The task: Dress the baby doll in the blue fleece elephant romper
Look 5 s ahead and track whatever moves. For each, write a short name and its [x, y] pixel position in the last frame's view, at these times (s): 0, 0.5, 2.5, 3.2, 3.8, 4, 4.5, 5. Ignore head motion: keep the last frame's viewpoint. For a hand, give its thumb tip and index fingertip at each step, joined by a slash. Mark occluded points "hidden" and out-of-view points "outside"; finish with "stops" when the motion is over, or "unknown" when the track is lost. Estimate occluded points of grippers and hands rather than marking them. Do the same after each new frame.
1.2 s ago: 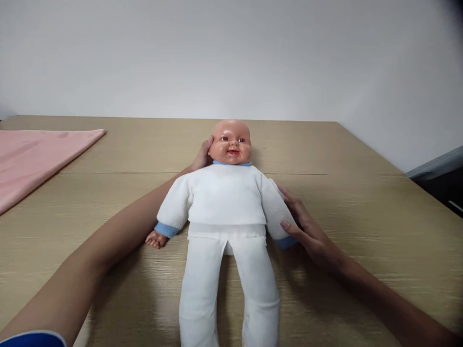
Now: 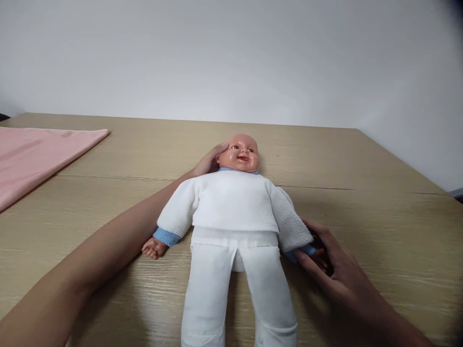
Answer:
baby doll in white top: [235, 210] [235, 209] [228, 246] stops
left hand: [230, 143]/[243, 151] [230, 144]/[245, 153] outside unknown
right hand: [297, 250]/[295, 223] [296, 249]/[294, 222] outside unknown

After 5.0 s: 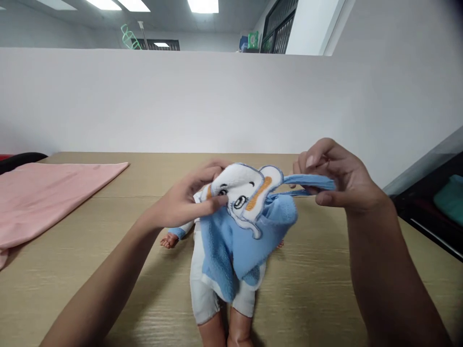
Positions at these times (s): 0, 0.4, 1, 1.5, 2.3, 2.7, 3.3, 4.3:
blue fleece elephant romper: [242, 227] [238, 228] [229, 241] [235, 275] outside outside outside [212, 288]
left hand: [233, 202]/[239, 190] [234, 211]/[230, 186] [220, 230]/[234, 218] [208, 264]/[212, 262] outside outside/[209, 321] outside/[197, 321] [191, 310]/[194, 295]
right hand: [308, 201]/[306, 164] [253, 229]/[243, 203] [247, 252]/[225, 218] [254, 300]/[218, 251] outside [218, 338]/[225, 334] [217, 346]/[209, 326] [215, 299]/[212, 279]

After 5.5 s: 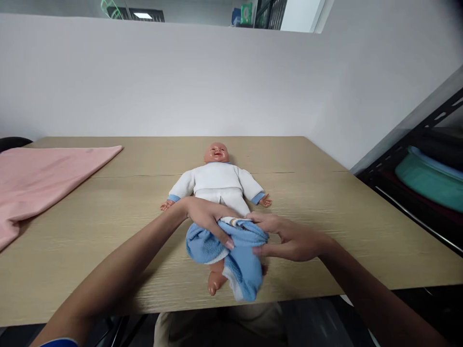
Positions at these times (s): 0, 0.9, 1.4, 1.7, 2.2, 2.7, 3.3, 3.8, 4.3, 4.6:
blue fleece elephant romper: [231, 247] [230, 233] [234, 231] [239, 237] [249, 251] [235, 250] [232, 234] [237, 234] [232, 226] [230, 222]
left hand: [230, 254]/[241, 251] [229, 226]/[231, 221] [241, 235]/[249, 225] [244, 227]/[246, 218] [249, 249]/[251, 219] [244, 244]/[258, 212] [241, 234]/[250, 227] [222, 244]/[217, 224] unknown
right hand: [249, 253]/[250, 253] [248, 233]/[239, 235] [247, 239]/[242, 235] [262, 225]/[263, 215] [264, 256]/[258, 247] [253, 257]/[256, 235] [259, 237]/[260, 223] [252, 211]/[249, 213] [244, 197]/[245, 201] [245, 196]/[246, 202]

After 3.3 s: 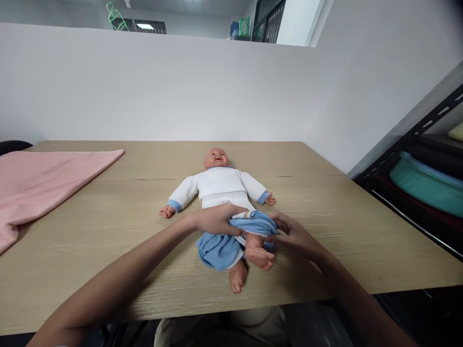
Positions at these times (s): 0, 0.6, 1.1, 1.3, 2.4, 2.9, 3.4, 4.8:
blue fleece elephant romper: [235, 238] [240, 238] [235, 230] [234, 226] [228, 211] [229, 207] [227, 204] [222, 201]
left hand: [245, 237]/[254, 231] [227, 247]/[221, 228] unknown
right hand: [263, 240]/[262, 227] [255, 214]/[251, 217] [247, 201]/[247, 205] [248, 200]/[248, 206] [243, 194]/[247, 199] [247, 186]/[243, 187] [238, 174]/[238, 179] unknown

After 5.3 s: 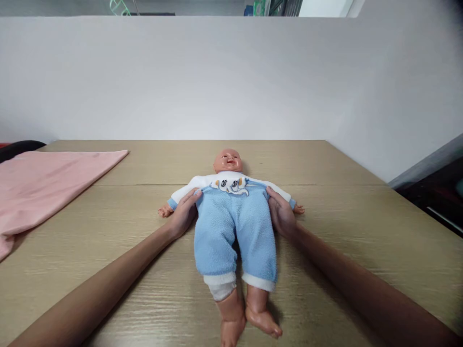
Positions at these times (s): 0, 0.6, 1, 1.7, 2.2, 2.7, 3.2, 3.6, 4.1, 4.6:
left hand: [202, 191]/[207, 193] [194, 187]/[195, 191] [193, 191]/[194, 193] [182, 193]/[183, 192] [185, 176]/[186, 180] [194, 177]/[193, 180] [209, 176]/[210, 181] [207, 192]/[204, 185] [201, 194]/[202, 191] [203, 190]/[201, 182]
right hand: [265, 186]/[255, 189] [255, 179]/[255, 176] [188, 180]/[181, 181] [202, 173]/[189, 170] [196, 179]/[196, 175] [205, 174]/[205, 174] [212, 175]/[216, 173] [217, 174]/[220, 172] [220, 175]/[226, 176] [274, 197]/[276, 183]

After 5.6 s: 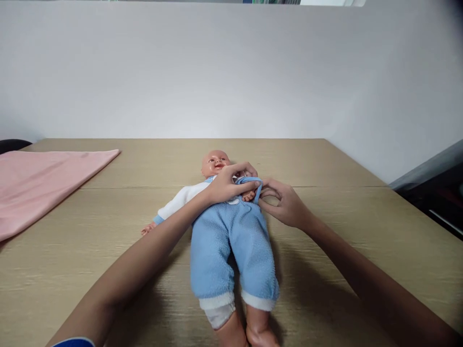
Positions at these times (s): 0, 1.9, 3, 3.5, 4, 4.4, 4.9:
baby doll in white top: [223, 200] [225, 202] [226, 200] [226, 200] [226, 197] [225, 195] [210, 192]
blue fleece elephant romper: [231, 236] [230, 235] [235, 236] [235, 235] [234, 238] [233, 239] [200, 249]
left hand: [259, 183]/[255, 181] [241, 178]/[238, 176] [205, 204]/[199, 209] [201, 194]/[196, 194] [271, 206]/[267, 186] [276, 183]/[272, 168] [186, 151]/[181, 150]
right hand: [253, 202]/[253, 193] [264, 201]/[258, 191] [251, 202]/[259, 211] [260, 209]/[275, 214] [267, 223]/[281, 234] [268, 224]/[280, 234] [257, 228]/[270, 239]

